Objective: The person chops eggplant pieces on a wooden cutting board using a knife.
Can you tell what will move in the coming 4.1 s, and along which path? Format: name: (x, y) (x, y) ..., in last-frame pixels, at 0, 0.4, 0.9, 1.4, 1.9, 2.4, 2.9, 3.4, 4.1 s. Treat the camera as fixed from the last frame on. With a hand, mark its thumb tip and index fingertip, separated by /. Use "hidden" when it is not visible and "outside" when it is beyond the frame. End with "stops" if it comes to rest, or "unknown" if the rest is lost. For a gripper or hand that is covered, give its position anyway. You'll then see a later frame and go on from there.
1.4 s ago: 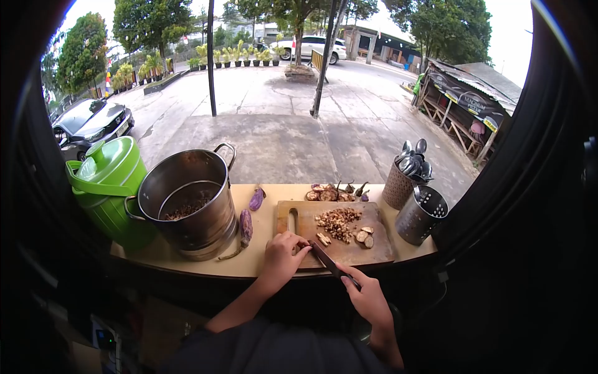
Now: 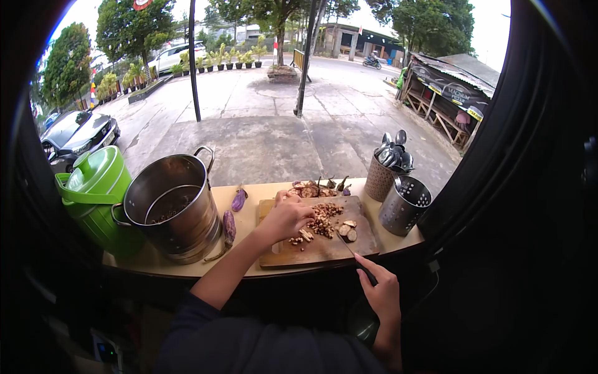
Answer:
black-handled kitchen knife: (355, 256) (352, 258) (351, 260) (349, 262) (314, 267) (325, 251) (315, 258) (319, 262) (309, 256)
bunch of eggplant strips: (306, 235) (306, 235) (307, 234) (307, 237) (306, 230) (292, 245) (290, 244) stops
left hand: (310, 224)/(310, 222) (301, 234)/(300, 230) (302, 235)/(304, 230) (305, 238)/(302, 233) (297, 230)/(292, 223) (294, 252)/(291, 242) stops
right hand: (359, 270)/(359, 254) (358, 273)/(358, 258) (357, 275)/(357, 260) (355, 276)/(354, 261) (324, 281)/(317, 265) (330, 265)/(329, 250) (322, 273)/(321, 258) (327, 276)/(325, 261) (317, 270)/(314, 253)

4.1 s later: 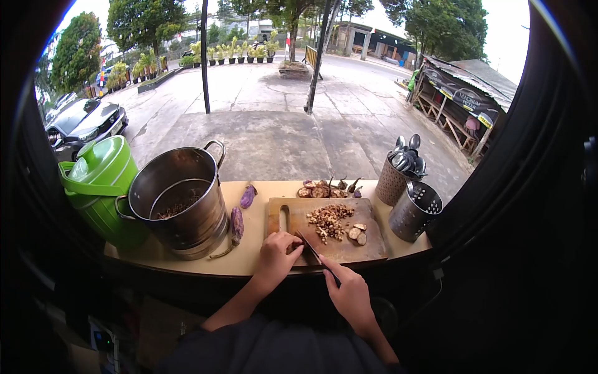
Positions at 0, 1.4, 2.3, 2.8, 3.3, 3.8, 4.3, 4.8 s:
black-handled kitchen knife: (319, 259) (320, 264) (317, 264) (314, 259) (313, 256) (308, 257) (335, 255) (336, 258)
left hand: (301, 249)/(299, 242) (298, 250)/(294, 243) (295, 250)/(292, 246) (293, 249)/(291, 245) (293, 251)/(291, 245) (293, 251)/(291, 246) (304, 240)/(307, 232) (301, 240)/(312, 232)
right hand: (325, 273)/(323, 256) (326, 280)/(324, 263) (325, 280)/(323, 264) (320, 273)/(318, 256) (318, 269)/(316, 254) (314, 270)/(312, 254) (340, 266)/(347, 256) (343, 274)/(352, 266)

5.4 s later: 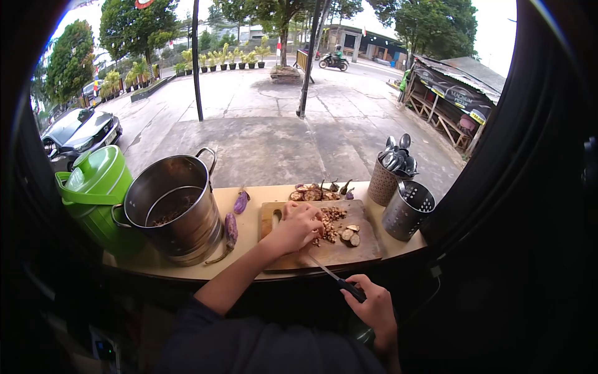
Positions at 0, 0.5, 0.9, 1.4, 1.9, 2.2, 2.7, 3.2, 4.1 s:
black-handled kitchen knife: (335, 277) (320, 258) (350, 245) (355, 251) (349, 257) (348, 260) (341, 268) (336, 271) (326, 270)
bunch of eggplant strips: hidden hidden (313, 241) (316, 241) (313, 242) (310, 243) (308, 244) (296, 249) (293, 248)
left hand: (316, 237)/(320, 234) (306, 232)/(309, 227) (313, 246)/(313, 240) (319, 238)/(320, 233) (313, 248)/(312, 241) (307, 246)/(309, 241) (306, 248)/(307, 244) (297, 253)/(293, 247) (295, 250)/(292, 248)
right hand: (343, 290)/(350, 281) (326, 268)/(331, 258) (355, 259)/(359, 251) (360, 266)/(364, 259) (354, 271)/(358, 263) (352, 275)/(356, 268) (349, 281)/(354, 273) (344, 284)/(349, 274) (333, 284)/(335, 270)

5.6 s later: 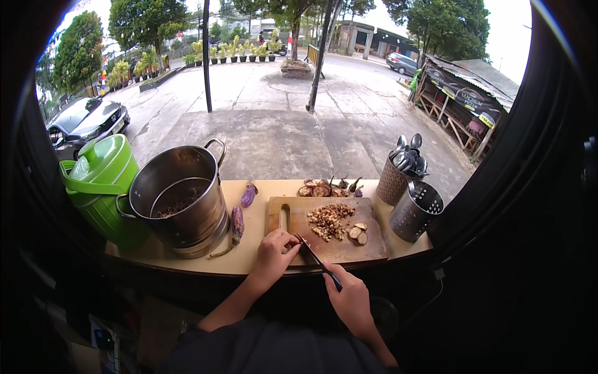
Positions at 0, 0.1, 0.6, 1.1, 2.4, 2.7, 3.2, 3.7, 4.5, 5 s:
bunch of eggplant strips: (294, 245) (293, 245) (293, 246) (292, 246) (293, 245) (290, 246) (290, 246) (289, 246) (292, 246) (309, 239)
left hand: (297, 246)/(295, 242) (298, 247)/(296, 243) (299, 248)/(296, 243) (294, 249)/(292, 243) (297, 248)/(295, 244) (296, 248)/(294, 244) (296, 248)/(293, 244) (295, 248)/(293, 244) (294, 243)/(294, 241) (305, 236)/(307, 232)

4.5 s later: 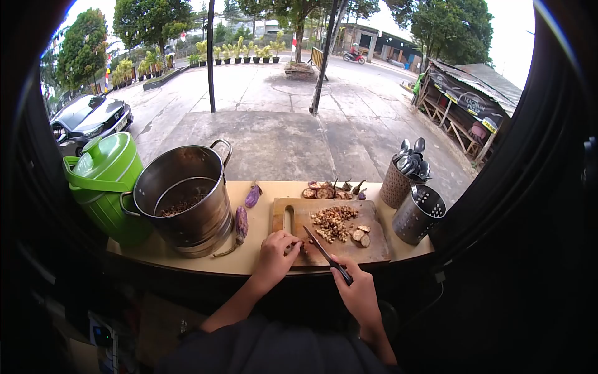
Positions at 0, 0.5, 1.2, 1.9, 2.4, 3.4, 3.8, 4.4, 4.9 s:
black-handled kitchen knife: (329, 256) (333, 259) (374, 266) (400, 273) (398, 273) (340, 266) (336, 266) (333, 258) (330, 263)
bunch of eggplant strips: (296, 247) (313, 240) hidden hidden hidden hidden hidden hidden hidden
round eggplant slice: (364, 240) (364, 240) (364, 240) (364, 240) (367, 236) (313, 248) stops
left hand: (298, 244)/(298, 242) (309, 237)/(311, 233) (319, 230)/(318, 226) (351, 238)/(361, 235) (366, 236)/(367, 234) (315, 260)/(313, 250) stops
right hand: (333, 270)/(336, 256) (337, 270)/(338, 257) (375, 274)/(379, 260) (400, 291)/(406, 280) (397, 290)/(402, 278) (346, 281)/(345, 264) (342, 283)/(341, 267) (340, 270)/(338, 256) (335, 278)/(333, 262)

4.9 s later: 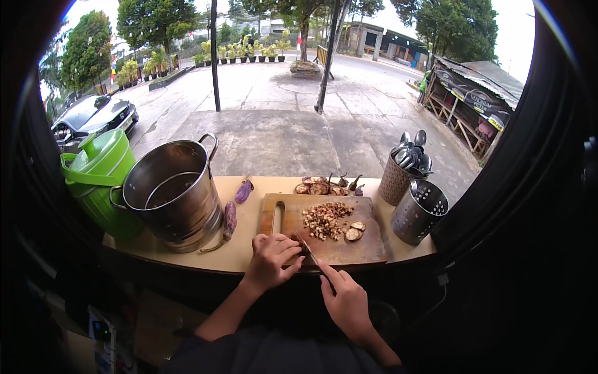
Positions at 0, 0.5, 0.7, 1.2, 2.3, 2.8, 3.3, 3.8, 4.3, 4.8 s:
black-handled kitchen knife: (318, 263) (314, 251) (315, 253) (306, 251) (309, 251) (305, 253) (321, 252) (352, 259) (333, 269) (328, 265)
right hand: (322, 279)/(321, 261) (322, 266)/(320, 249) (323, 270)/(321, 252) (314, 271)/(312, 254) (316, 266)/(315, 250) (310, 272)/(310, 255) (328, 265)/(328, 249) (357, 275)/(358, 259) (341, 280)/(340, 265) (337, 279)/(334, 264)

